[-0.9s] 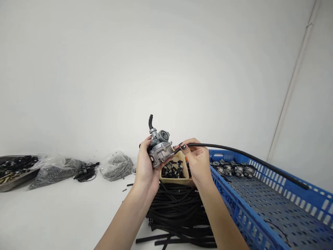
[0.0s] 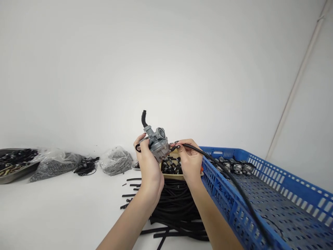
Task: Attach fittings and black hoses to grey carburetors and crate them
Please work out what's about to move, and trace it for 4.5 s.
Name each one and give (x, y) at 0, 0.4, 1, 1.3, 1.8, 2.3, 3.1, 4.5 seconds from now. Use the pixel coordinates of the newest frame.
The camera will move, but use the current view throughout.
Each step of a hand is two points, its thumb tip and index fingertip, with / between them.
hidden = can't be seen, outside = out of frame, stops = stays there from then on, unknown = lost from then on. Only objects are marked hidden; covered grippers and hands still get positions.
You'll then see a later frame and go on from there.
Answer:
grey carburetor: (158, 144) (153, 143) (162, 143) (162, 144) (166, 145) (172, 151) (158, 139) (164, 143)
long black rubber hose: (234, 181) (218, 189) (221, 119) (187, 116) (154, 120) (155, 131) (171, 139) (170, 140)
left hand: (147, 140)/(145, 134) (143, 140)/(138, 136) (152, 138)/(150, 134) (152, 137)/(150, 133) (152, 131)/(160, 131) (156, 134)/(170, 138) (160, 131)/(142, 121) (164, 134)/(148, 124)
right hand: (175, 143)/(176, 146) (172, 146)/(173, 147) (182, 140)/(198, 139) (180, 140)/(185, 131) (182, 143)/(177, 135) (190, 160)/(182, 122) (196, 134)/(191, 130) (175, 145)/(178, 136)

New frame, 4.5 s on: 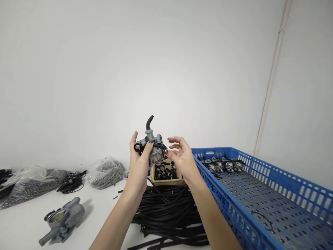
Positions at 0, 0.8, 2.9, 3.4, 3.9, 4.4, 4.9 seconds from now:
grey carburetor: (152, 149) (158, 147) (216, 170) (214, 168) (218, 168) (222, 174) (225, 180)
left hand: (151, 140)/(137, 132) (144, 150)/(137, 121) (139, 140)/(142, 134) (149, 143)/(149, 138) (141, 141)/(142, 136) (131, 143)/(135, 135) (126, 141)/(133, 136)
right hand: (163, 150)/(166, 141) (151, 167)/(165, 135) (214, 174)/(216, 165) (211, 181)/(217, 162) (218, 174)/(224, 160) (182, 145)/(181, 143) (165, 170)/(167, 170)

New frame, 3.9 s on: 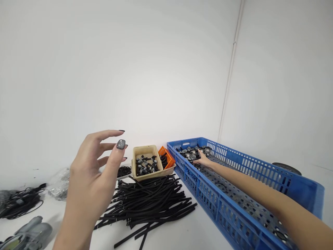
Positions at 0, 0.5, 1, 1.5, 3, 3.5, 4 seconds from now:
grey carburetor: (193, 156) (195, 160) (197, 164) stops
grey carburetor: (29, 236) (29, 236) (29, 236) (29, 236) (37, 231) (88, 229) (143, 168)
metal cap fitting with curved black boot: hidden hidden hidden (161, 148) (169, 145) (165, 147) (152, 145)
left hand: (123, 140)/(123, 135) (113, 143)/(115, 136) (107, 142)/(113, 136) (143, 150)/(142, 144) (34, 242)/(45, 227) (94, 227)/(65, 209) (143, 172)/(124, 150)
right hand: (192, 161)/(197, 149) (161, 140)/(161, 138) (147, 166)/(149, 166) (158, 140)/(163, 145) (166, 134)/(169, 140) (163, 136)/(166, 141) (156, 133)/(155, 139)

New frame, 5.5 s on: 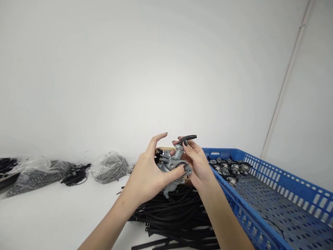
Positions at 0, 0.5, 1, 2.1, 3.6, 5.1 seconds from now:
grey carburetor: (173, 170) (171, 169) (171, 168) (169, 164) (169, 164) (173, 180)
metal cap fitting with curved black boot: (184, 140) (183, 141) (182, 142) (180, 140) (185, 144) (192, 150)
left hand: (180, 164)/(169, 135) (179, 164)/(167, 135) (179, 165)/(167, 133) (180, 164)/(165, 130) (179, 170)/(169, 130) (183, 177)/(173, 137)
right hand: (182, 141)/(180, 140) (180, 142)/(179, 141) (181, 144)/(172, 146) (177, 148)/(171, 143) (178, 153)/(173, 148) (191, 149)/(186, 155)

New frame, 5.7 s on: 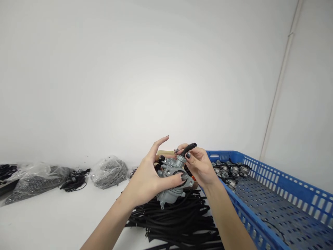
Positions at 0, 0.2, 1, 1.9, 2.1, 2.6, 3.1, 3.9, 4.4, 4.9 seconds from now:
grey carburetor: (173, 181) (172, 179) (174, 172) (119, 145) (125, 146) (143, 151) (150, 154) (151, 155) (147, 153) (151, 151)
metal cap fitting with curved black boot: (186, 151) (185, 150) (180, 146) (94, 129) (103, 128) (129, 130) (139, 131) (141, 130) (141, 130) (144, 128)
long black rubber hose: hidden hidden hidden (161, 190) (173, 173) (198, 144) (208, 148) (202, 153) (206, 172) (198, 157)
left hand: (181, 175)/(168, 138) (181, 172)/(167, 138) (178, 160)/(178, 149) (102, 133)/(113, 134) (113, 133)/(119, 135) (138, 139)/(141, 140) (148, 141)/(149, 142) (151, 142)/(151, 142) (155, 142)/(140, 139) (151, 139)/(148, 139)
right hand: (185, 152)/(179, 155) (184, 151)/(179, 154) (176, 151)/(174, 145) (162, 196)/(160, 196) (172, 157)/(169, 150) (188, 142)/(186, 144) (181, 143)/(178, 150) (167, 152)/(168, 157) (163, 156)/(166, 161) (166, 153)/(172, 149)

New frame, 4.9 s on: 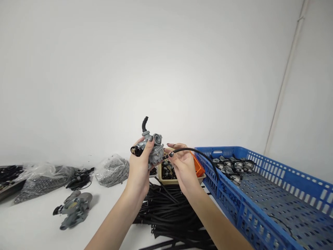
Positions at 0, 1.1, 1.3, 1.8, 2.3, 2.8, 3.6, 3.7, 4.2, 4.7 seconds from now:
grey carburetor: (152, 149) (156, 152) (155, 153) (157, 154) (164, 162) (162, 152) (153, 152) (153, 150) (154, 152) (158, 152)
metal cap fitting with curved black boot: (144, 126) (151, 125) (150, 125) (150, 126) (163, 132) (158, 125) (153, 127) (154, 127) (155, 126) (159, 127)
long black rubber hose: (202, 154) (170, 141) (171, 144) (171, 148) (150, 143) (157, 156) (162, 149) (163, 147) (162, 147) (166, 148)
left hand: (152, 136)/(149, 137) (139, 137)/(155, 141) (133, 137)/(155, 141) (137, 143)/(151, 144) (149, 142)/(157, 147) (155, 141)/(160, 140) (156, 142)/(145, 133) (156, 142)/(145, 133) (156, 142)/(146, 133) (160, 143)/(149, 133)
right hand: (168, 151)/(175, 147) (170, 157)/(172, 132) (170, 158)/(171, 134) (171, 161)/(168, 139) (177, 187)/(174, 129) (176, 153)/(176, 131) (179, 158)/(173, 157) (179, 156)/(175, 156) (174, 157)/(172, 157) (174, 153)/(173, 136)

